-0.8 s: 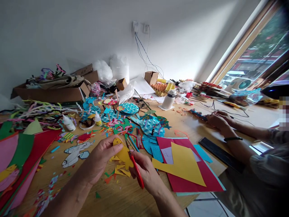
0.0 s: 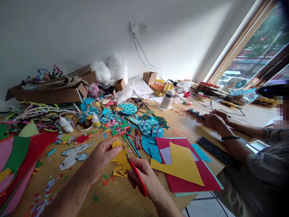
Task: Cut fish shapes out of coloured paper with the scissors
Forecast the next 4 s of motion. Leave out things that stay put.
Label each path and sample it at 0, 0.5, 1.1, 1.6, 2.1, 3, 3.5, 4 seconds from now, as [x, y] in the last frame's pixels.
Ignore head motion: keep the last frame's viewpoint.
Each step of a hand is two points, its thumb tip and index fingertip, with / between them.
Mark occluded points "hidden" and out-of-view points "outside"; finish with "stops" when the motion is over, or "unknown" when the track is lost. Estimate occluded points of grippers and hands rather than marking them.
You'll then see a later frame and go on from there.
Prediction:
red-handled scissors: [134, 168] [134, 167] [134, 167] [134, 168] [135, 169] [135, 168] [135, 169] [137, 155]
left hand: [124, 146]/[123, 152] [124, 146]/[120, 153] [124, 148]/[127, 150] [124, 148]/[123, 154] [125, 149]/[121, 155] [126, 151]/[124, 156] [127, 152]/[122, 157] [126, 149]/[123, 154]
right hand: [123, 166]/[129, 176] [123, 167]/[130, 178] [126, 167]/[132, 178] [128, 166]/[127, 178] [127, 163]/[128, 178] [129, 165]/[130, 178] [128, 166]/[134, 178] [127, 167]/[130, 159]

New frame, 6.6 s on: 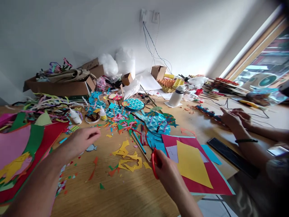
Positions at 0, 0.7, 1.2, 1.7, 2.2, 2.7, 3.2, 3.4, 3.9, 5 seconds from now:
red-handled scissors: [154, 160] [210, 167] [207, 165] [207, 169] [208, 175] [182, 179] [186, 160] [179, 154] [166, 152] [149, 157]
yellow paper sheet with a notch: [191, 163] [191, 163] [190, 163] [201, 169] [171, 193] [147, 188] [153, 158] [147, 152] [131, 142] hidden
left hand: [101, 135]/[99, 140] [151, 164]/[157, 160] [161, 162]/[164, 167] [166, 151]/[170, 156] [167, 153]/[172, 158] [156, 146]/[158, 140] [134, 144]/[148, 139] [138, 154]/[144, 137] [126, 137]/[126, 127] unknown
right hand: [152, 161]/[152, 160] [207, 169]/[210, 168] [203, 167]/[205, 168] unknown

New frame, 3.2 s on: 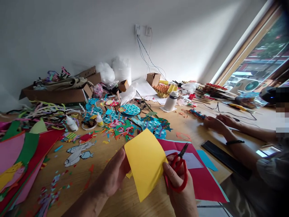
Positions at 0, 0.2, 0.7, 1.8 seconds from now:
red-handled scissors: [179, 163] [173, 158] [160, 156] [145, 162]
yellow paper sheet with a notch: [145, 162] [141, 155] [126, 147] hidden
left hand: [128, 148]/[142, 143] [133, 158]/[138, 141] [121, 142]/[122, 133] unknown
right hand: [165, 162]/[167, 160] [160, 158]/[162, 156] [149, 156]/[152, 154] [137, 159]/[139, 162]

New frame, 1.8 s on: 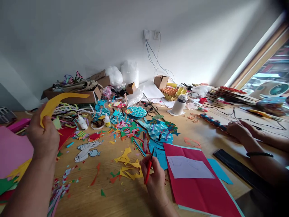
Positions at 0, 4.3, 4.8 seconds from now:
yellow paper fish cutout: [22, 169] [33, 167] [27, 167]

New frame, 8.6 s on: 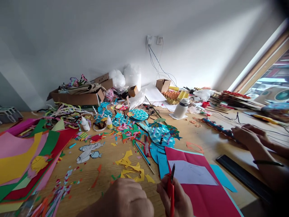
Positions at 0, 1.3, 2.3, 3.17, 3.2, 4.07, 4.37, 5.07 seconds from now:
red-handled scissors: [172, 186] [197, 187] [235, 208] [179, 170] [177, 169] [158, 156] [159, 149] [123, 181]
lilac paper with fish outlines: [191, 173] [191, 173] [187, 170] [147, 172] [147, 171] [130, 142] [127, 147] [118, 135]
left hand: [153, 208]/[165, 211] [179, 164]/[178, 158] [178, 164]/[172, 162] [136, 155]/[146, 156] [139, 158]/[148, 158] [125, 138]/[125, 128] [121, 141]/[120, 140] [115, 134]/[111, 127]
right hand: [158, 186]/[161, 184] [194, 192]/[194, 192] [213, 193]/[214, 197] [163, 171]/[167, 168] [160, 172]/[165, 167] [145, 159]/[148, 152] [148, 154]/[153, 150] [120, 180]/[114, 193]

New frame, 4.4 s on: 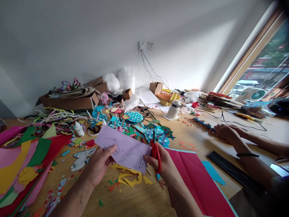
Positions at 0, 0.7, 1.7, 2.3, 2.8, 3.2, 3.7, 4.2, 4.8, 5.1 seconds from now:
red-handled scissors: [155, 149] [121, 184] [124, 174] [125, 174] [126, 174] [126, 174] [126, 175] [125, 178] stops
lilac paper with fish outlines: [124, 149] [114, 139] [117, 141] [121, 143] [121, 146] [122, 147] [122, 152] [120, 155] stops
left hand: [117, 145]/[117, 143] [111, 138]/[107, 131] [116, 141]/[119, 137] [116, 143]/[114, 135] [118, 144]/[115, 137] [119, 147]/[115, 141] [118, 153]/[115, 147] [117, 155]/[114, 150] [122, 158]/[120, 156] [121, 158]/[119, 160]
right hand: [144, 155]/[149, 151] [118, 183]/[112, 198] [122, 169]/[115, 185] [123, 170]/[118, 185] [124, 171]/[119, 186] [124, 171]/[120, 187] [126, 172]/[119, 189] [125, 175]/[114, 190] stops

